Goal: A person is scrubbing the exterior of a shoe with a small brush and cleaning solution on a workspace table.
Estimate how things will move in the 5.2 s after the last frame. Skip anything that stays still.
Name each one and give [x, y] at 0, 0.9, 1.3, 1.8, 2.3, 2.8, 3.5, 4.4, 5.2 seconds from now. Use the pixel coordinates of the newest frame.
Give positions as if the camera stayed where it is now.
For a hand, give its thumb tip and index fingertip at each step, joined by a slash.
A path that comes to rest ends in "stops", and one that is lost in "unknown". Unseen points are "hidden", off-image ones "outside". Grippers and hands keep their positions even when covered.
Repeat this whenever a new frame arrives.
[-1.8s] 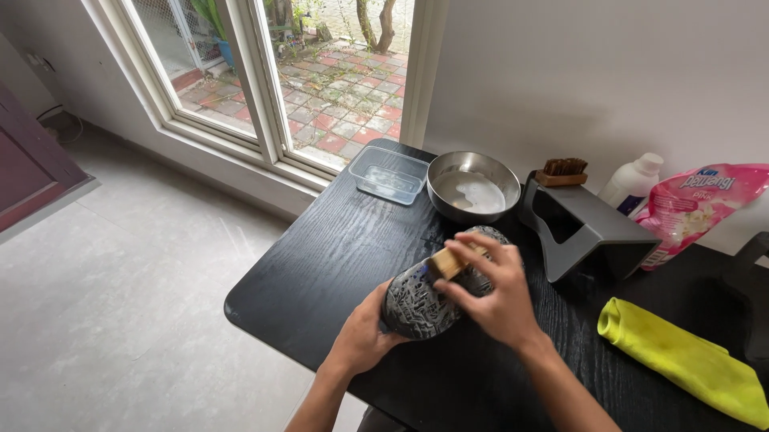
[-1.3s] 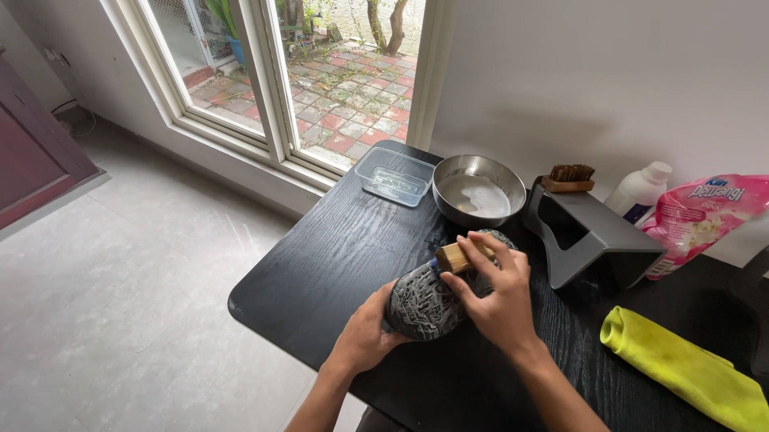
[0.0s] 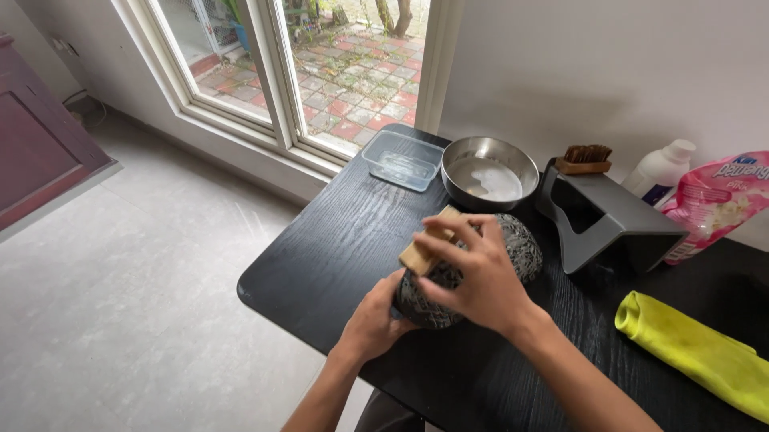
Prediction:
black shoe with soapy treaded sole: [466, 271] [461, 264] [460, 257] [459, 255] [455, 266] [451, 258] [456, 271] stops
wooden brush with blue bristles: [429, 242] [429, 263] [434, 298] [417, 279] [414, 260] [451, 271] [514, 263] [510, 273] [486, 263]
left hand: [428, 320]/[417, 273] [428, 313]/[417, 283] [431, 314]/[419, 277] [433, 319]/[414, 286] [436, 318]/[411, 297] [437, 317]/[416, 281] [434, 329]/[417, 273] stops
right hand: [412, 290]/[404, 252] [413, 316]/[403, 273] [435, 342]/[420, 293] [418, 303]/[409, 276] [411, 286]/[402, 251] [450, 298]/[436, 260] [529, 283]/[517, 249] [498, 298]/[503, 264] [475, 290]/[479, 254]

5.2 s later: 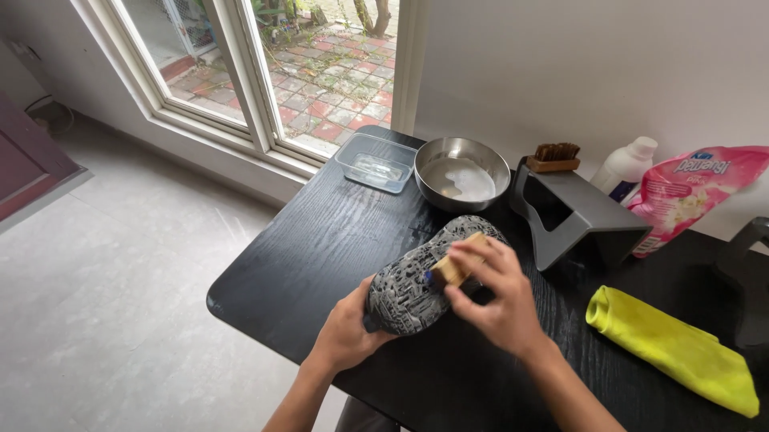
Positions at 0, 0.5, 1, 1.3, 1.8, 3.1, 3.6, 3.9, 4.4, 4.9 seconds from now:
black shoe with soapy treaded sole: [433, 272] [435, 274] [439, 277] [440, 277] [442, 277] [458, 257] [459, 257] [457, 265] [448, 272] [448, 280]
wooden brush with blue bristles: [457, 262] [456, 266] [429, 272] [425, 257] [414, 265] [528, 216] [526, 223] [534, 224] [513, 225] [492, 228]
left hand: [407, 330]/[391, 275] [412, 332]/[392, 275] [409, 332]/[391, 275] [409, 330]/[391, 273] [408, 330]/[393, 273] [417, 308]/[417, 266] [424, 300]/[424, 258] [408, 301]/[410, 259] [407, 311]/[408, 268] [407, 314]/[408, 272]
right hand: [447, 289]/[449, 254] [444, 299]/[445, 262] [420, 304]/[420, 260] [413, 291]/[413, 249] [400, 297]/[406, 250] [516, 226]/[528, 202] [515, 232]/[526, 209] [522, 231]/[534, 208] [498, 239]/[509, 212] [479, 244]/[489, 216]

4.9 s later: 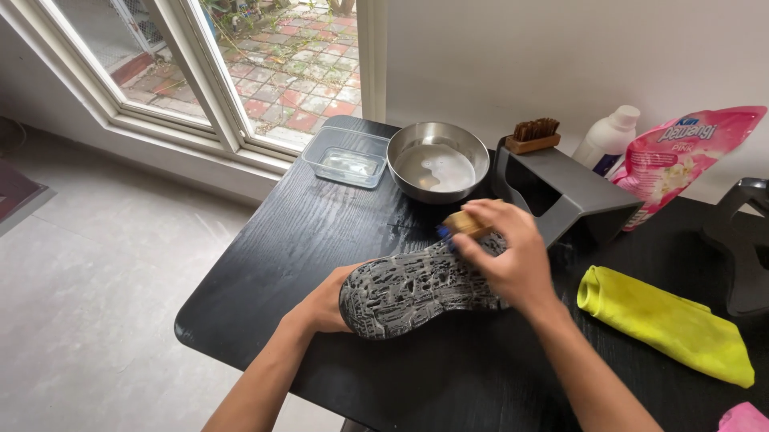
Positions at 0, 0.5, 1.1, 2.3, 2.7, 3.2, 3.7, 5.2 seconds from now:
wooden brush with blue bristles: [466, 224] [466, 228] [453, 237] [494, 217] [481, 221] [482, 216] [487, 221] [450, 233]
right hand: [454, 243]/[462, 212] [453, 248]/[463, 214] [439, 259]/[449, 224] [473, 232]/[486, 206] [465, 235]/[476, 207] [465, 231]/[475, 204] [467, 236]/[478, 205] [434, 257]/[453, 224]

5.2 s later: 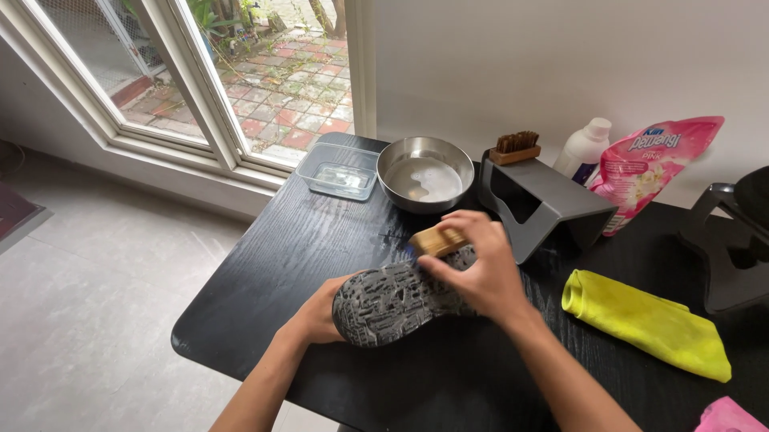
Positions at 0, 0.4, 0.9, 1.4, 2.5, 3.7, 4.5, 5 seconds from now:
wooden brush with blue bristles: [439, 241] [454, 251] [483, 240] [496, 228] [435, 258] [446, 269] [429, 285] [432, 266]
right hand: [424, 264]/[441, 232] [443, 273]/[455, 237] [464, 261]/[479, 231] [476, 240]/[490, 218] [423, 281]/[435, 244] [433, 301]/[444, 260] [420, 312]/[429, 269] [424, 290]/[430, 253]

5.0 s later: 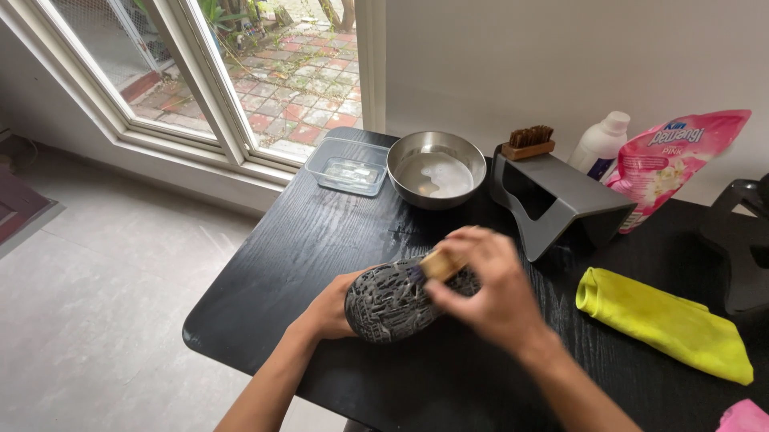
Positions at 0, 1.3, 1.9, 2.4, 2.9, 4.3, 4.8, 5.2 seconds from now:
wooden brush with blue bristles: [443, 263] [481, 260] [433, 283] [408, 299] [428, 261] [392, 264] [427, 252] [442, 253]
left hand: [388, 323]/[393, 281] [388, 323]/[395, 281] [390, 322]/[391, 275] [391, 332]/[391, 265] [390, 335]/[391, 255] [392, 332]/[391, 281] stops
right hand: [435, 287]/[442, 250] [462, 285]/[476, 251] [418, 306]/[434, 267] [395, 326]/[404, 283] [411, 288]/[425, 249] [379, 297]/[382, 255] [414, 275]/[422, 239] [421, 276]/[435, 240]

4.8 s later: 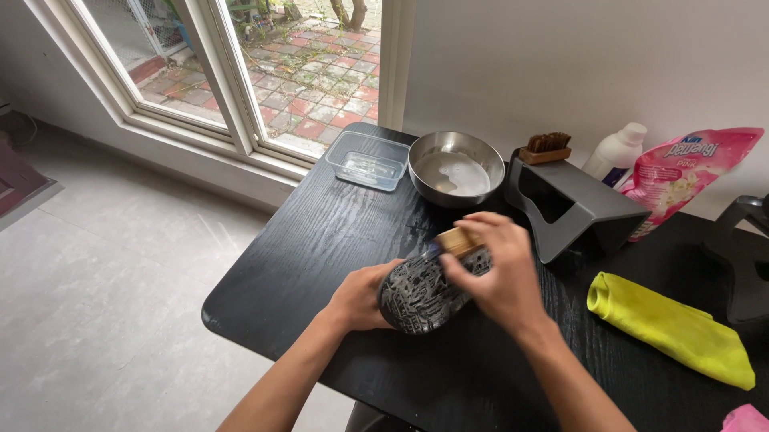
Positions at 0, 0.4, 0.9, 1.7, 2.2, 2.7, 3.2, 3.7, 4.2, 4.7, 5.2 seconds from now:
black shoe with soapy treaded sole: [447, 280] [448, 277] [453, 276] [460, 268] [454, 279] [454, 287] [455, 286] [456, 283] [457, 281] [457, 287] [458, 276]
wooden brush with blue bristles: [460, 241] [475, 243] [445, 263] [400, 288] [531, 223] [506, 232] [499, 233] [496, 236] [499, 233] [490, 236] [512, 227]
left hand: [415, 322]/[413, 273] [415, 321]/[415, 273] [413, 318]/[415, 275] [406, 314]/[405, 283] [411, 326]/[408, 289] [414, 323]/[419, 283] [417, 323]/[420, 283] [421, 322]/[421, 279] [424, 321]/[422, 277] [426, 318]/[421, 274] [424, 317]/[417, 271]
right hand: [445, 263]/[456, 228] [453, 264]/[469, 230] [427, 292]/[439, 254] [394, 319]/[384, 283] [518, 231]/[533, 210] [495, 245]/[510, 216] [487, 251]/[502, 218] [478, 256]/[494, 221] [483, 253]/[495, 217] [478, 257]/[492, 221] [496, 247]/[510, 216]

